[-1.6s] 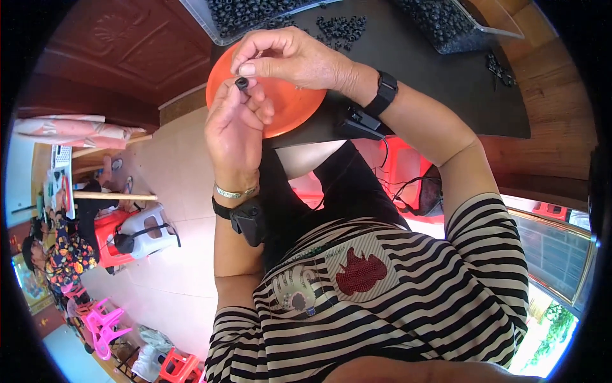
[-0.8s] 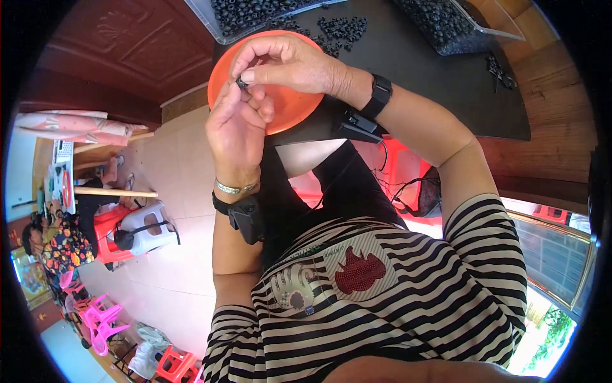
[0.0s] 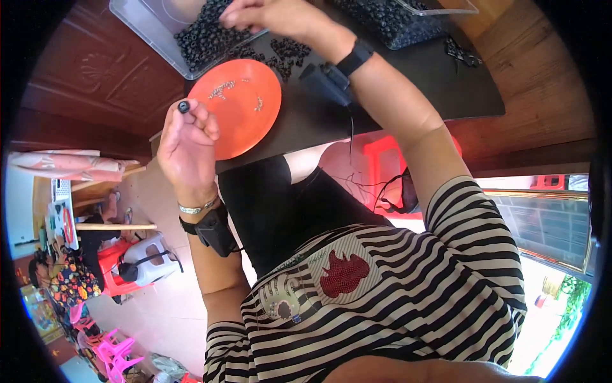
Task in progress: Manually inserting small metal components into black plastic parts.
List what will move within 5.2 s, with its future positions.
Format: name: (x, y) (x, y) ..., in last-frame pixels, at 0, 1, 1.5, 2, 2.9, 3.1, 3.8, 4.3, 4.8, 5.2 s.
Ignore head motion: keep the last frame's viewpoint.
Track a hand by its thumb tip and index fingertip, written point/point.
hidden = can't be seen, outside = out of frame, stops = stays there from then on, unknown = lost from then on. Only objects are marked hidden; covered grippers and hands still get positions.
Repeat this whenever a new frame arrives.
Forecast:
black plastic socket: (184, 106) (207, 136) (216, 114) (215, 106) (211, 110) (208, 110) (212, 115) (217, 118) hidden hidden
small black plastic cap: hidden (234, 53) (222, 74) (215, 81) (208, 105) (205, 105) (210, 113) hidden hidden hidden
left hand: (172, 115)/(192, 103) (195, 141)/(213, 134) (201, 118)/(220, 112) (202, 112)/(221, 103) (198, 113)/(216, 99) (195, 115)/(210, 98) (199, 121)/(211, 103) (204, 121)/(217, 101) (178, 144)/(196, 128) (186, 144)/(203, 131)
right hand: (224, 21)/(227, 17) (234, 47)/(227, 53) (225, 73)/(211, 79) (218, 83)/(209, 85) (222, 110)/(204, 105) (223, 120)/(201, 107) (221, 119)/(208, 107) (225, 125)/(214, 113) outside (300, 1)/outside

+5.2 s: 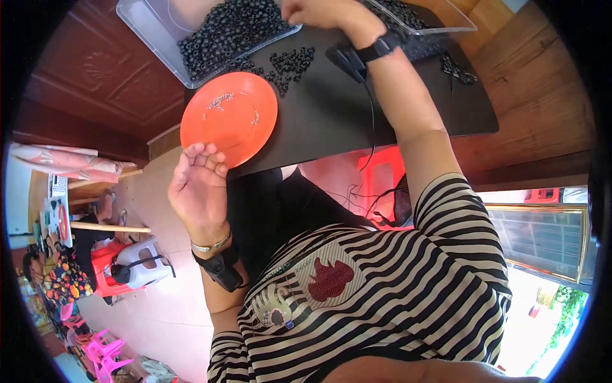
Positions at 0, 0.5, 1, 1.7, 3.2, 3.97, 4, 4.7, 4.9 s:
orange plastic plate: (229, 121) (229, 121) (229, 121) (209, 144) (214, 118) (217, 122) stops
black plastic socket: hidden hidden hidden hidden hidden (226, 94) (223, 96) (198, 127) (199, 128)
left hand: (181, 158)/(198, 147) (188, 156)/(203, 145) (202, 163)/(214, 153) (184, 188)/(195, 179) (181, 146)/(189, 144) (186, 161)/(193, 157) (182, 161)/(188, 157) (188, 132)/(195, 122) (187, 135)/(196, 128)
right hand: (294, 19)/(291, 16) (262, 59)/(245, 54) (263, 56)/(250, 52) (237, 64)/(225, 69) (269, 82)/(255, 83) (230, 97)/(214, 91) (229, 100)/(211, 93) (206, 134)/(189, 121) (207, 134)/(195, 122)

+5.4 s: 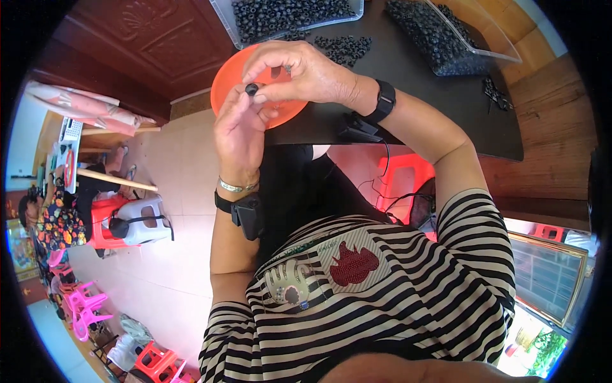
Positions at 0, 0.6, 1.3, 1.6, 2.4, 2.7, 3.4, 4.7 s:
black plastic socket: (251, 89) (249, 99) (217, 116) (221, 118) (236, 104) (251, 93) (216, 99) (251, 83)
left hand: (239, 93)/(251, 82) (237, 102)/(248, 93) (208, 122)/(222, 114) (212, 124)/(226, 116) (226, 109)/(240, 103) (240, 94)/(250, 88) (207, 104)/(219, 97) (241, 85)/(256, 80)
right hand: (260, 97)/(249, 82) (257, 100)/(248, 91) (261, 63)/(256, 58) (261, 66)/(257, 63) (260, 75)/(255, 69) (259, 82)/(253, 78) (285, 94)/(286, 88) (255, 75)/(249, 71)

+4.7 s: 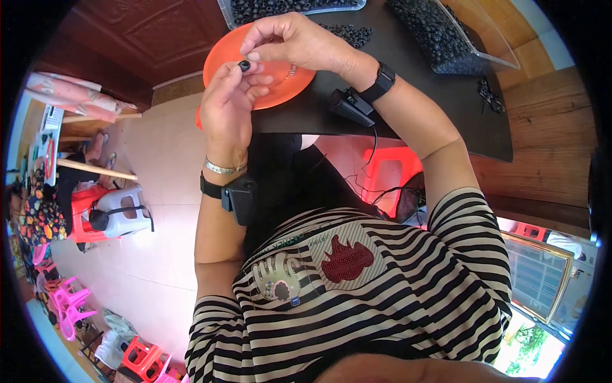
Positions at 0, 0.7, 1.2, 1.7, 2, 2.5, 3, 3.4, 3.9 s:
black plastic socket: (244, 65) (234, 52) (245, 56) (238, 63) (220, 79) (233, 85) (242, 86) (250, 74) (246, 76)
small black plastic cap: hidden hidden hidden hidden hidden hidden hidden (272, 31) (256, 55)
tiny metal component: (246, 56) (248, 43) (245, 51) hidden hidden hidden hidden hidden hidden
left hand: (233, 68)/(250, 63) (225, 54)/(239, 52) (234, 56)/(250, 55) (226, 62)/(241, 60) (210, 82)/(226, 76) (221, 90)/(240, 85) (231, 88)/(248, 86) (236, 75)/(257, 74) (233, 76)/(254, 74)
right hand: (249, 58)/(243, 53) (253, 41)/(247, 37) (252, 49)/(248, 43) (250, 62)/(250, 53) (279, 16)/(277, 10) (345, 14)/(345, 9) (338, 23)/(335, 17) (275, 30)/(260, 29) (261, 53)/(248, 52)

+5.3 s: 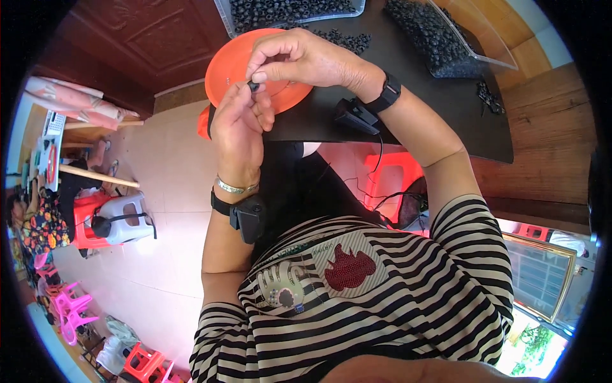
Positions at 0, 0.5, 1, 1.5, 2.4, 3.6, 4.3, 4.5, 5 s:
orange plastic plate: (260, 73) (260, 73) (260, 73) (260, 73) (260, 73) (256, 75) (257, 76) (254, 82) (234, 96)
black plastic socket: (253, 86) (248, 85) (243, 85) (240, 86) (234, 80) hidden hidden hidden hidden
small black plastic cap: (251, 80) (246, 80) (241, 81) (240, 84) (236, 77) hidden hidden hidden hidden
left hand: (242, 87)/(261, 86) (234, 86)/(254, 82) (229, 89)/(244, 73) (229, 89)/(246, 73) (218, 90)/(240, 72) (212, 95)/(210, 90) (214, 100)/(213, 91) (211, 118)/(214, 102) (191, 135)/(195, 122)
right hand: (257, 79)/(253, 78) (253, 79)/(241, 78) (251, 96)/(233, 77) (248, 91)/(234, 78) (238, 91)/(245, 76) (308, 32)/(301, 22) (316, 40)/(303, 33) (310, 37)/(297, 31) (266, 46)/(251, 45)

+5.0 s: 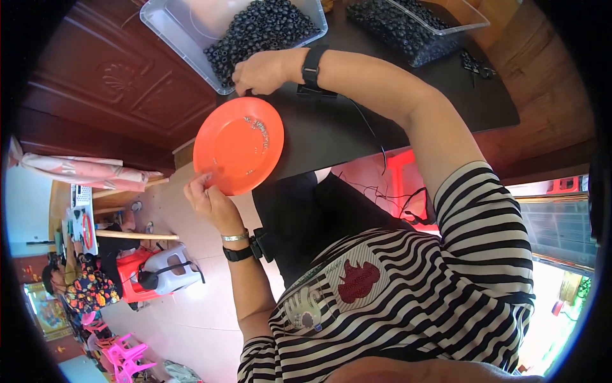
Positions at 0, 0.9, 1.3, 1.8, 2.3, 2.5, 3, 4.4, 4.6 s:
orange plastic plate: (238, 146) (247, 120) stops
black plastic socket: hidden (288, 71) (240, 91) (235, 110) (239, 116) (240, 120) (237, 129) (221, 153) (234, 146)
left hand: (211, 189)/(212, 177) (219, 160)/(216, 153) (228, 119)/(237, 108) (223, 115)/(235, 99) (228, 122)/(235, 103) (228, 126)/(236, 108) (226, 135)/(237, 117) (213, 160)/(224, 148) (225, 154)/(238, 142)
right hand: (254, 90)/(241, 93) (292, 76)/(283, 73) (249, 93)/(228, 85) (247, 111)/(231, 101) (251, 119)/(237, 110) (252, 122)/(238, 114) (250, 132)/(237, 120) (260, 126)/(258, 126) (241, 130)/(235, 124)

